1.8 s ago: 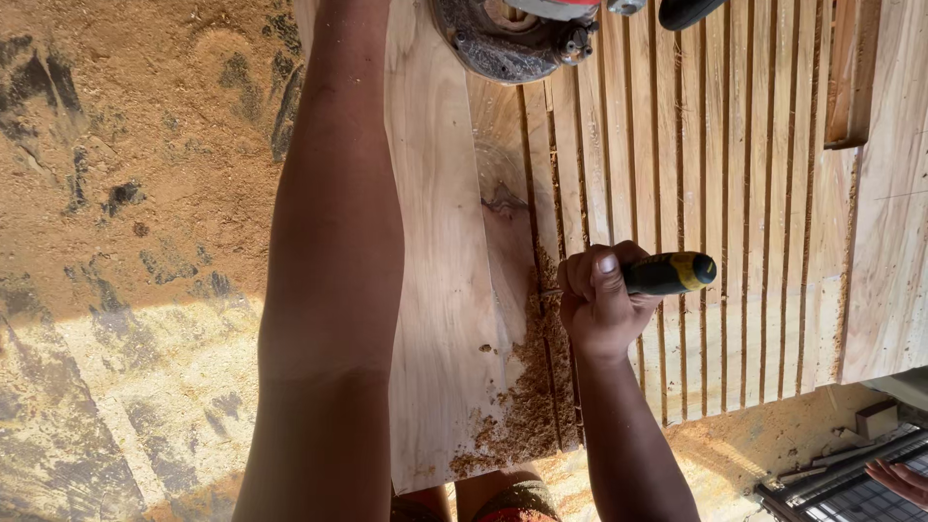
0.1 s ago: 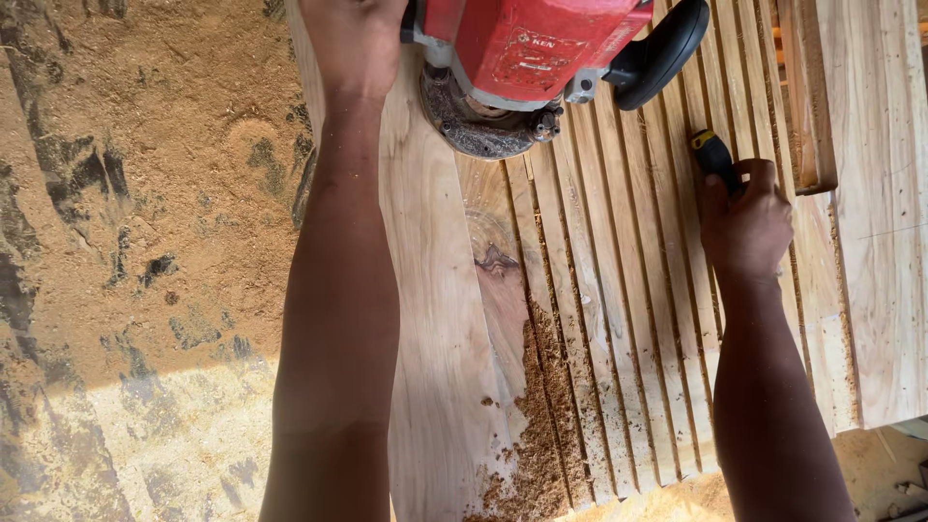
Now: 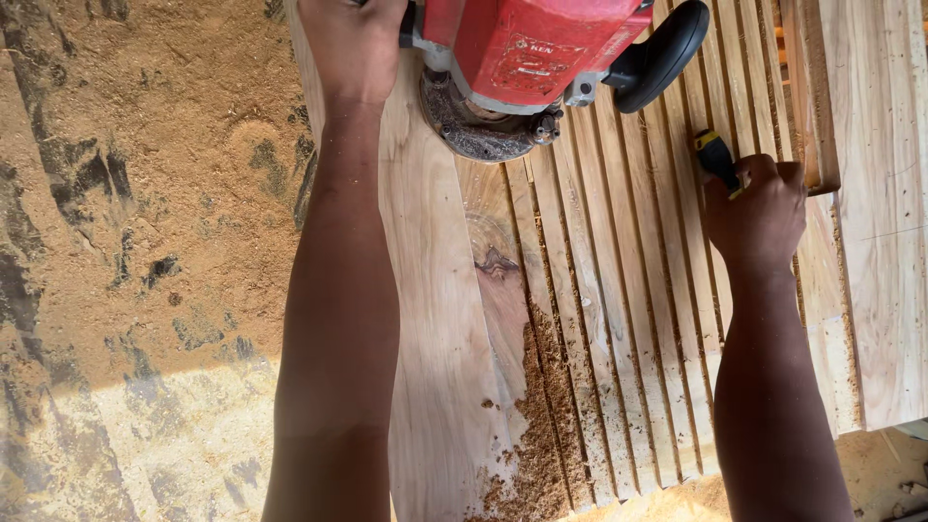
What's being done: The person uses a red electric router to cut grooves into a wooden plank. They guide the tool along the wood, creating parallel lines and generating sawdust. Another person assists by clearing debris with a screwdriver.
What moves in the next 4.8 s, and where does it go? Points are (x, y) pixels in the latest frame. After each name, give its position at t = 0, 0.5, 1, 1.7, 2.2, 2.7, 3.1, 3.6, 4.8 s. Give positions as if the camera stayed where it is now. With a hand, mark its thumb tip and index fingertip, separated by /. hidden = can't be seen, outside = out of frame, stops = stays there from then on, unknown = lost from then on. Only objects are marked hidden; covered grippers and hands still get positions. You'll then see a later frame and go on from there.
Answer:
red electric router: (525, 58) (518, 58) (521, 72) (533, 122) (559, 108) (568, 102) (573, 133) (586, 187) (602, 286)
black and yellow screwdriver: (725, 174) (747, 179) stops
left hand: outside/(376, 13) outside/(371, 12) outside/(359, 27) (362, 41)/(368, 67) (383, 56)/(400, 99) (377, 69)/(400, 107) (387, 97)/(406, 133) (399, 155)/(413, 188) (422, 268)/(430, 281)
right hand: (715, 176)/(740, 165) (664, 15)/(664, 11) (649, 46)/(656, 48) (657, 101)/(660, 107) (660, 137)/(659, 133) (665, 139)/(665, 139) (670, 158)/(671, 166) (679, 194)/(682, 209) (689, 291)/(694, 300)

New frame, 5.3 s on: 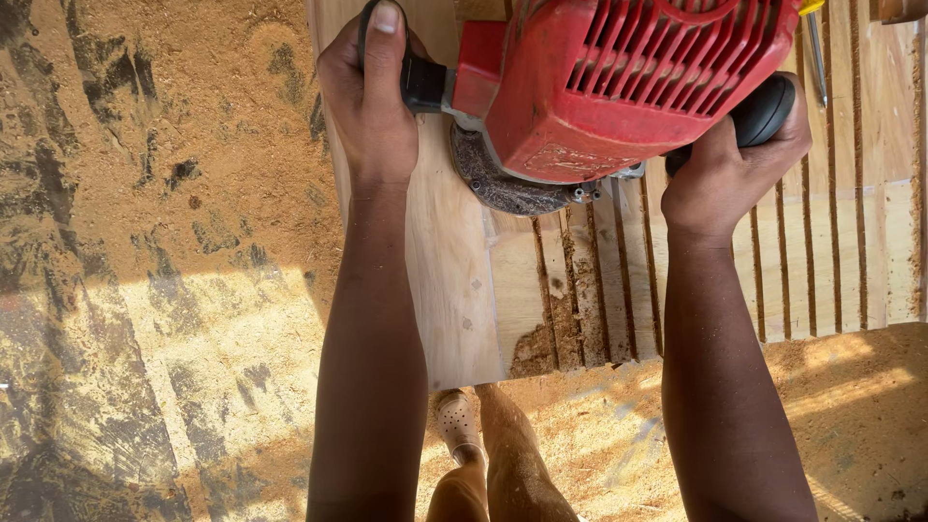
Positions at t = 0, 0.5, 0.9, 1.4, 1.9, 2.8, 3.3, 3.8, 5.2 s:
red electric router: (606, 90) (602, 110) (604, 120) (598, 125) (601, 128) (600, 138) (601, 139) (613, 161) (608, 211)
left hand: (382, 24)/(398, 77) (382, 30)/(391, 88) (385, 41)/(390, 104) (384, 50)/(395, 108) (385, 57)/(397, 115) (390, 71)/(393, 127) (391, 71)/(397, 128) (396, 94)/(410, 150) (406, 150)/(411, 197)
right hand: (716, 98)/(724, 116) (713, 119)/(725, 133) (718, 127)/(727, 141) (717, 130)/(721, 156) (719, 127)/(722, 155) (717, 154)/(722, 173) (718, 155)/(726, 176) (726, 158)/(724, 192) (721, 224)/(733, 250)

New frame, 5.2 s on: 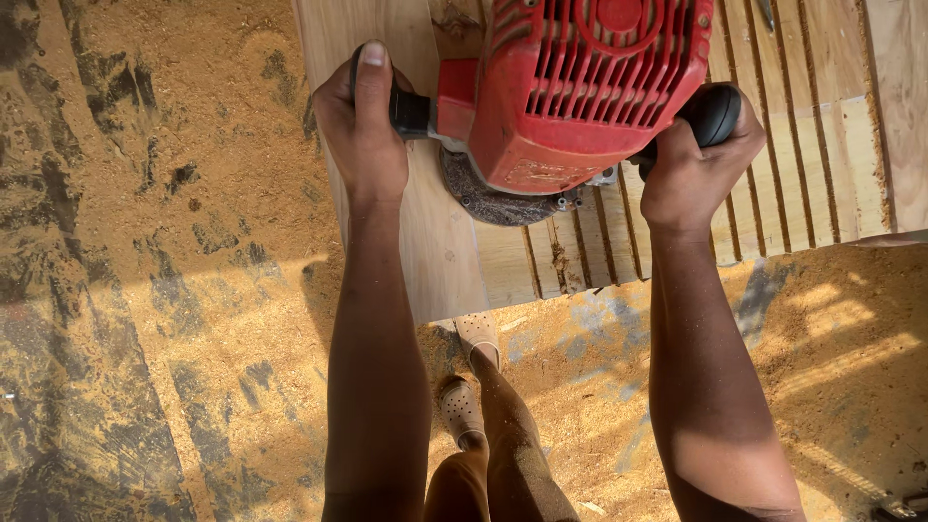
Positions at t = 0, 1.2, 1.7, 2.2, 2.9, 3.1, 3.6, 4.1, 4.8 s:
left hand: (370, 44)/(381, 104) (379, 65)/(403, 110) (416, 92)/(411, 109) (414, 97)/(412, 111) (419, 82)/(405, 114) (385, 69)/(407, 104) (372, 56)/(408, 108) (375, 49)/(403, 103) (375, 47)/(397, 110)
right hand: (681, 120)/(693, 142) (700, 94)/(692, 143) (676, 153)/(695, 138) (610, 313)/(591, 310) (727, 123)/(700, 116) (719, 109)/(689, 121) (731, 101)/(683, 136) (724, 96)/(694, 147) (724, 95)/(698, 149)

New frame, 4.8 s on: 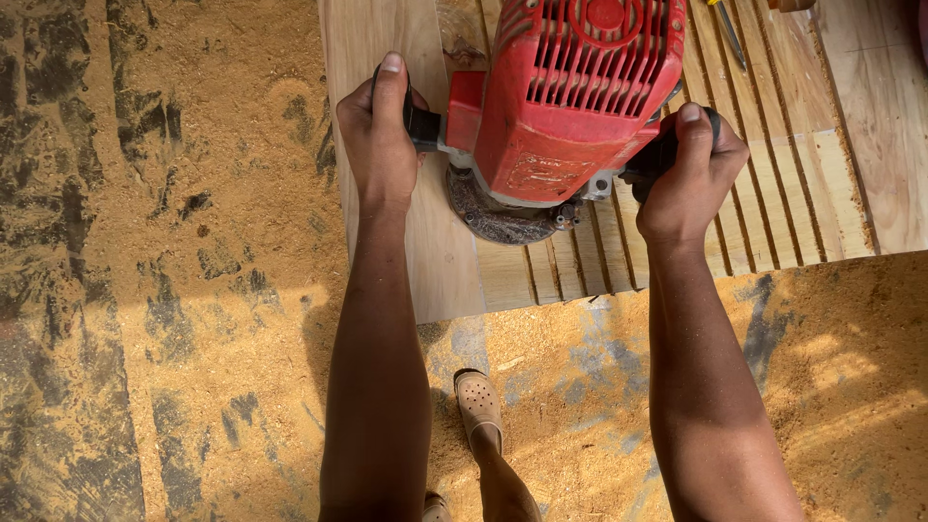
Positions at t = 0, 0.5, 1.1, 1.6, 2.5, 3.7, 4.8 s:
red electric router: (566, 109) (568, 121) (584, 196) (594, 198) (605, 196) (599, 290) (602, 298)
left hand: (388, 58)/(404, 118) (392, 81)/(416, 134) (407, 150)/(432, 189) (408, 157)/(432, 196) (419, 185)/(440, 216) (428, 250)/(449, 279) (436, 257)/(450, 279)
right hand: (694, 109)/(675, 159) (699, 130)/(678, 178) (715, 196)/(698, 241) (721, 200)/(699, 249) (729, 229)/(707, 266) (728, 293)/(709, 309) (706, 312)/(702, 291)

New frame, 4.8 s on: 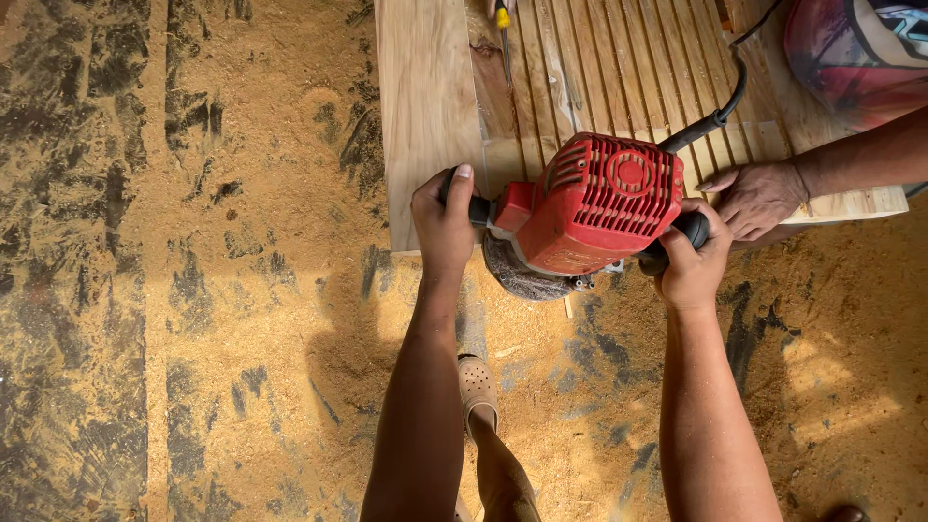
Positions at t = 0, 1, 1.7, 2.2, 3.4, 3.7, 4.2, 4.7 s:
red electric router: (587, 210) (577, 231) (579, 230) (580, 233) (575, 233) (581, 240) (587, 239) (595, 241)
left hand: (464, 168)/(472, 193) (472, 174)/(470, 196) (475, 175)/(466, 197) (478, 173)/(471, 191) (479, 188)/(483, 200) stops
right hand: (667, 228)/(664, 214) (668, 236)/(658, 241) (666, 236)/(660, 229) (664, 220)/(678, 224) (660, 239)/(655, 242) (662, 245)/(662, 244) (657, 238)/(656, 243) (670, 252)/(676, 244)

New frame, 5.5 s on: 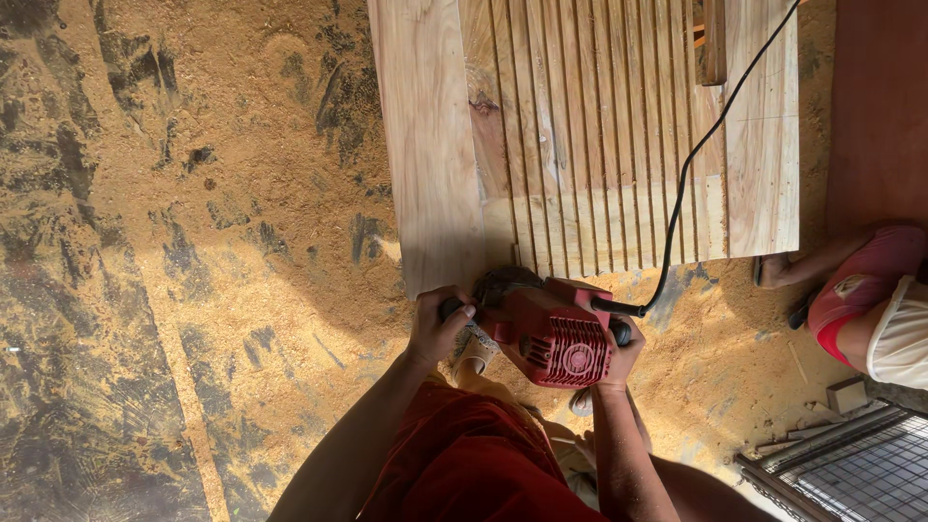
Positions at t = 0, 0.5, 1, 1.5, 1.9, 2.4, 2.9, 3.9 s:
right hand: (599, 322)/(600, 316) (601, 320)/(605, 317) (603, 320)/(617, 318) (602, 321)/(613, 315) (605, 323)/(619, 327) (604, 318)/(622, 321) (598, 314)/(608, 306) (606, 333)/(610, 325)

